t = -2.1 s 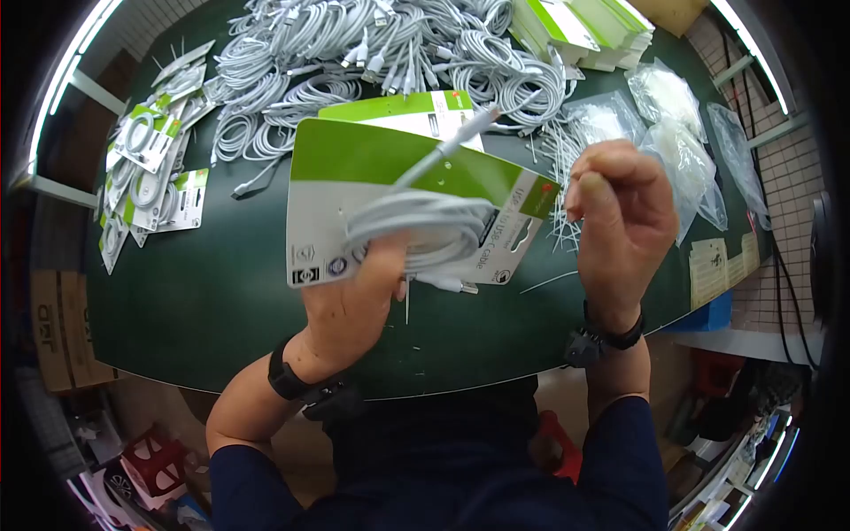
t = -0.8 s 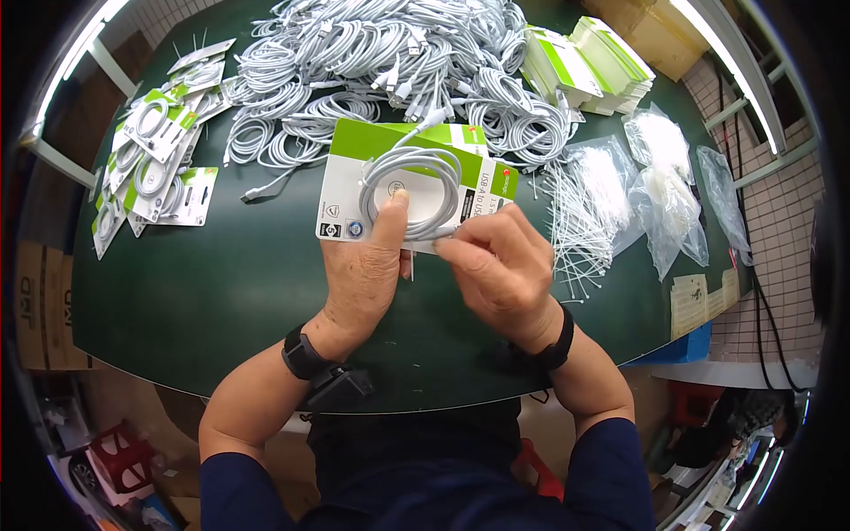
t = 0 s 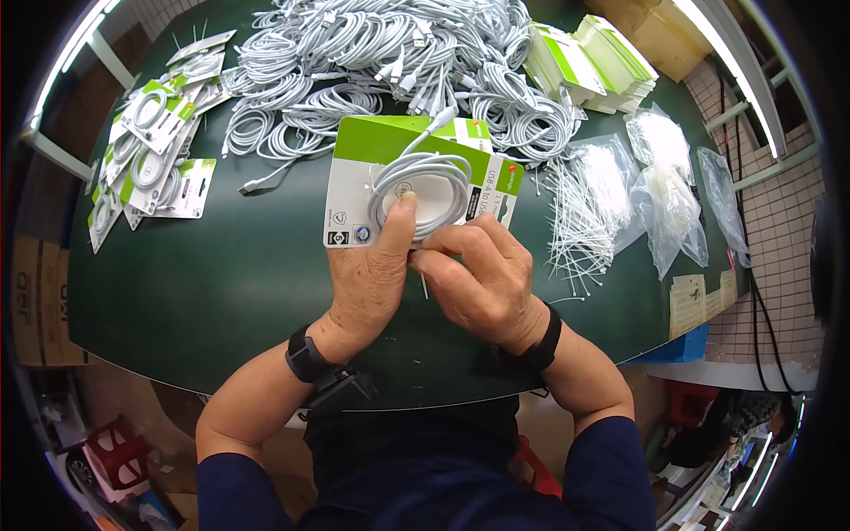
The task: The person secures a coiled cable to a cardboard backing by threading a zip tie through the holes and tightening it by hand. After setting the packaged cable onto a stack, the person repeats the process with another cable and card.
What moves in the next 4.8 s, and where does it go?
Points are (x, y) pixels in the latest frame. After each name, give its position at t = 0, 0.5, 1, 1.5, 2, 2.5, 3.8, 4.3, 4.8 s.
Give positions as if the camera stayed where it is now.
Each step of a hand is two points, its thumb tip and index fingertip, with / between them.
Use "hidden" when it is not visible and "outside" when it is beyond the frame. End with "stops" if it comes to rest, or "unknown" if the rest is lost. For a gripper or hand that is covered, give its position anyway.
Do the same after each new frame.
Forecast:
green and white backing card: (418, 189) (416, 192) (434, 190) (429, 186) (433, 188) stops
coiled white USB cable: (421, 196) (424, 194) (440, 203) (431, 202) (432, 204) (433, 204) (443, 211) stops
white zip tie: (425, 284) (424, 274) (423, 264) (422, 253) (425, 261) (425, 259) (433, 261) stops
left hand: (410, 197)/(400, 177) (417, 201)/(405, 170) (427, 209)/(419, 185) (415, 204)/(402, 175) (416, 203)/(413, 176) (420, 205)/(412, 173) (421, 208)/(418, 193) stops
right hand: (427, 262)/(426, 259) (421, 253)/(424, 242) (436, 261)/(438, 249) (427, 279)/(428, 268) (428, 291)/(425, 285) (421, 290)/(428, 287) (456, 281)/(437, 267) (463, 276)/(450, 267) (459, 264)/(446, 260)

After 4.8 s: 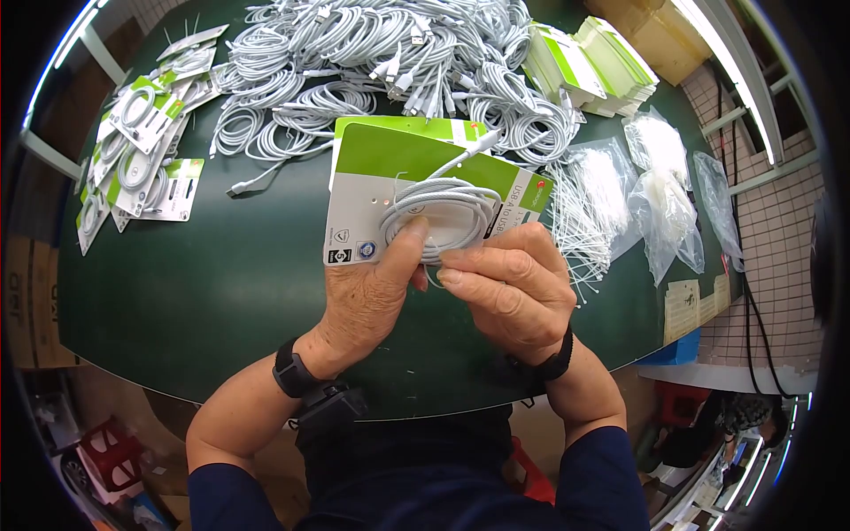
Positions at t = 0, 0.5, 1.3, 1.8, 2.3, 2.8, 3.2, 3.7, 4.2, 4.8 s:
green and white backing card: (432, 202) (437, 208) (451, 216) (467, 256) (475, 263) (470, 266) (459, 246) (442, 212) (468, 244) (472, 245)
coiled white USB cable: (440, 220) (444, 223) (449, 234) (459, 277) (464, 274) (461, 278) (442, 263) (429, 226) (461, 264) (452, 256)
white zip tie: (432, 280) (437, 278) (436, 263) hidden hidden hidden hidden hidden hidden hidden
left hand: (418, 220)/(413, 201) (428, 232)/(430, 232) (429, 232)/(430, 210) (445, 270)/(446, 243) (460, 271)/(456, 242) (469, 295)/(462, 253) (454, 268)/(441, 221) (431, 241)/(416, 202) (436, 256)/(447, 194) (427, 241)/(443, 212)
right hand: (457, 276)/(444, 275) (456, 262)/(448, 255) (594, 179)/(601, 167) (499, 289)/(472, 243) (466, 265)/(448, 224) (461, 254)/(470, 239) (490, 230)/(488, 221) (498, 213)/(502, 188) (505, 228)/(506, 208) (500, 234)/(513, 211)

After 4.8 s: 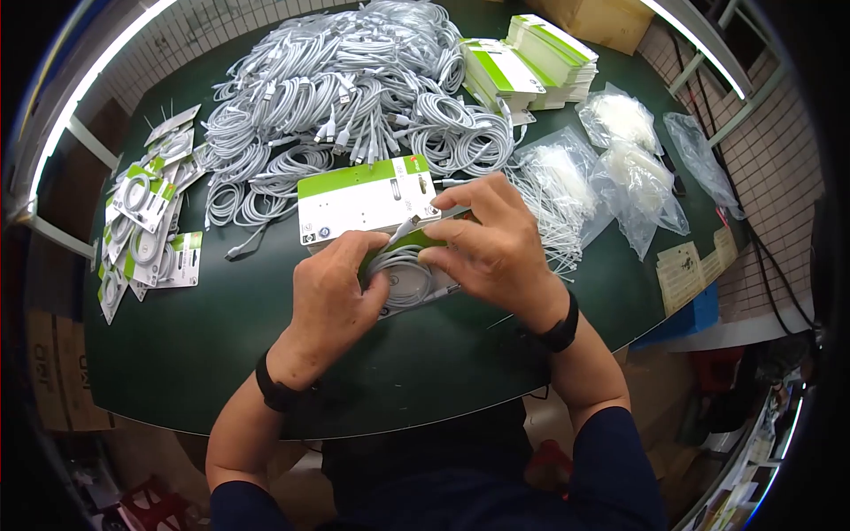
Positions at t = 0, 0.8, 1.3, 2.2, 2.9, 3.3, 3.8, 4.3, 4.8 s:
green and white backing card: (412, 265) (422, 253) (414, 274) (425, 279) (425, 282) (420, 278) (420, 271) (411, 261) (411, 258)
coiled white USB cable: (401, 277) (407, 282) (413, 281) (422, 283) (424, 286) (415, 282) (408, 277) (412, 271) (409, 263)
left hand: (379, 269)/(384, 243) (394, 267)/(405, 238) (393, 266)/(409, 246) (400, 270)/(411, 257) (400, 273)/(411, 264) (398, 268)/(404, 264) (389, 271)/(400, 256) (389, 272)/(401, 248) (388, 269)/(394, 253)
right hand: (432, 250)/(433, 229) (426, 263)/(412, 250) (437, 250)/(430, 236) (431, 252)/(441, 239) (427, 265)/(425, 246) (424, 254)/(431, 242) (437, 247)/(440, 239) (426, 253)/(430, 241) (431, 255)/(431, 239)

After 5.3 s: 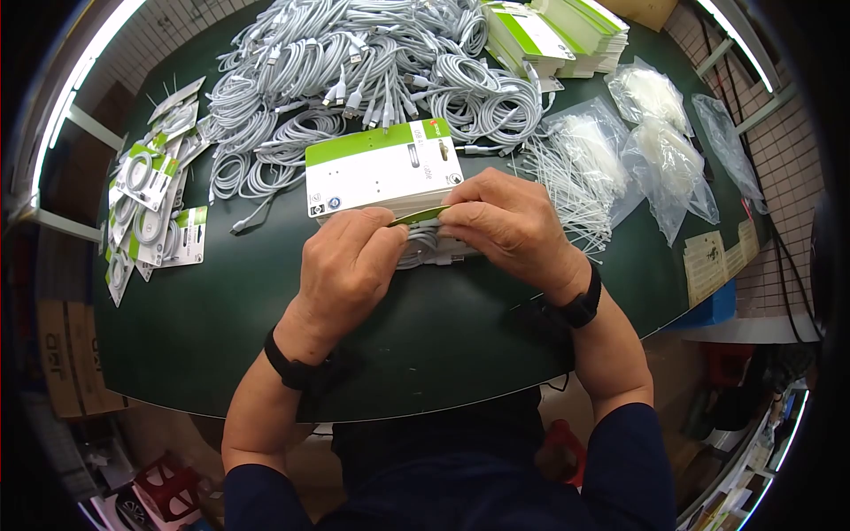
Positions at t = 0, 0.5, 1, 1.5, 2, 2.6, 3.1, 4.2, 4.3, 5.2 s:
green and white backing card: (428, 236) (431, 241) (437, 251) (442, 252) (455, 260) (467, 283) stops
coiled white USB cable: (420, 244) (408, 259) (415, 267) (421, 267) (432, 273) (447, 292) (450, 291) stops
white zip tie: hidden hidden hidden (519, 174) (523, 170) (512, 211) (486, 211) (455, 228) (455, 233) (447, 310)
left hand: (398, 240)/(397, 233) (393, 249)/(388, 244) (400, 256)/(396, 251) (403, 258)/(400, 252) (411, 264)/(410, 258) (429, 284)/(425, 281) (427, 293)/(433, 279) (428, 290)/(434, 279) (428, 293)/(434, 282) (431, 294)/(436, 290)
right hand: (449, 230)/(450, 215) (533, 153)/(537, 134) (507, 169)/(522, 169) (525, 166)/(532, 164) (525, 158)/(529, 153) (507, 147)/(503, 158) (495, 154)/(487, 158) (463, 185)/(458, 187) (462, 187)/(458, 189) (444, 263)/(439, 258)

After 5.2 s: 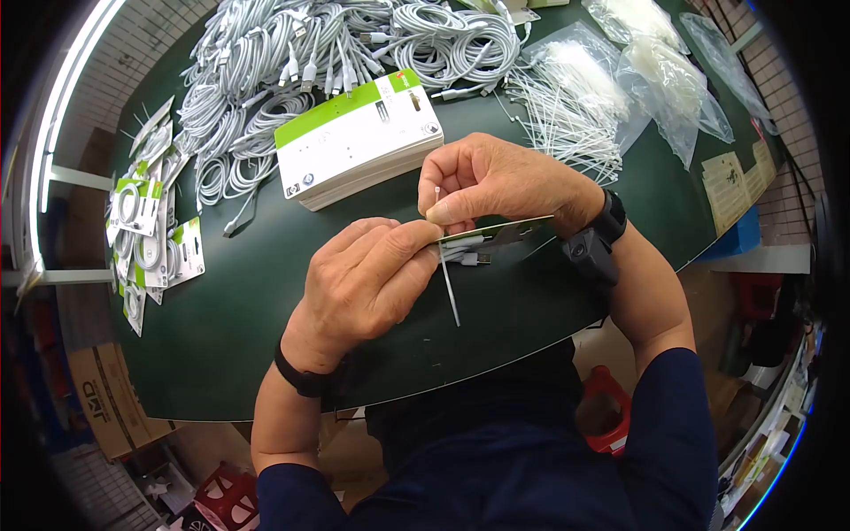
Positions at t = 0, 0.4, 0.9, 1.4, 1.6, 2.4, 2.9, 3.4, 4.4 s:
green and white backing card: (458, 243) (458, 246) (416, 251) (423, 257) (437, 259) (440, 271) (441, 271) (440, 272) (428, 263)
coiled white USB cable: (452, 252) (445, 266) (411, 252) (416, 255) (428, 261) (434, 266) (436, 267) (435, 268) (422, 261)
white zip tie: (445, 272) (431, 229) (394, 187) (385, 177) (401, 193) (415, 208) (418, 203) (418, 195) (403, 234)
left hand: (424, 257)/(427, 251) (416, 260)/(417, 251) (398, 234)/(395, 216) (400, 236)/(402, 214) (408, 245)/(412, 226) (413, 250)/(413, 237) (416, 252)/(417, 236) (420, 250)/(420, 239) (409, 241)/(418, 223)
right hand: (432, 220)/(427, 216) (439, 220)/(424, 209) (429, 222)/(415, 211) (422, 220)/(404, 200) (415, 216)/(401, 186) (409, 193)/(412, 188) (415, 184)/(416, 177) (413, 182)/(416, 173) (436, 254)/(401, 252)

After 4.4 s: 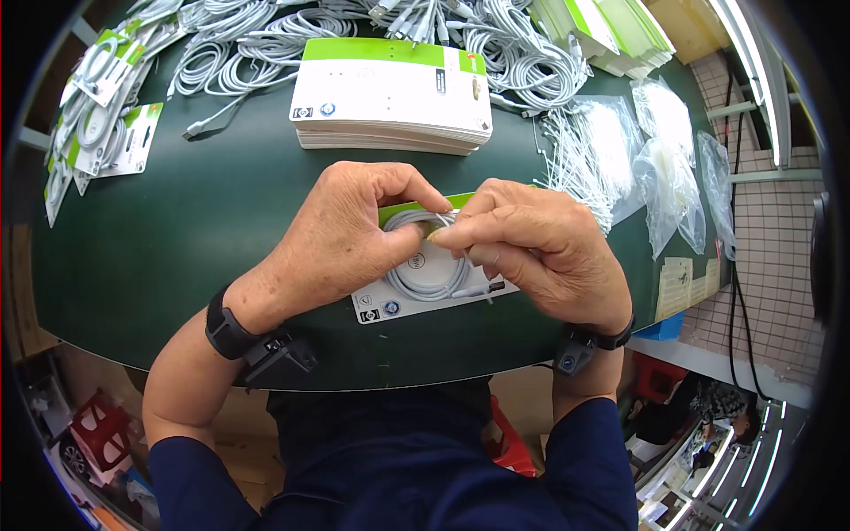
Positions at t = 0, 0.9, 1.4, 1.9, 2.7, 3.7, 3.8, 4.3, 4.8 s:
green and white backing card: (432, 260) (413, 250) (414, 251) (414, 254) (460, 238) (478, 282) (480, 282) (463, 282) (468, 195)
coiled white USB cable: (426, 255) (408, 246) (410, 249) (409, 250) (422, 245) (443, 279) (443, 282) (441, 251) (438, 217)
white zip tie: (442, 223) (445, 222) (444, 225) (431, 221) (419, 209) (460, 202) (459, 206) (451, 226) (455, 134)
left hand: (421, 229)/(436, 213) (392, 218)/(419, 204) (395, 221)/(421, 207) (399, 220)/(426, 207) (384, 217)/(428, 198) (408, 257)/(480, 237) (404, 254)/(479, 246) (420, 291)/(440, 275) (422, 200)/(434, 150)
right hand: (464, 258)/(439, 244) (450, 231)/(457, 242) (449, 231)/(462, 240) (441, 236)/(439, 241) (483, 208)/(449, 179) (473, 193)/(481, 190) (477, 193)/(482, 189) (480, 205)/(488, 204) (502, 153)/(500, 142)

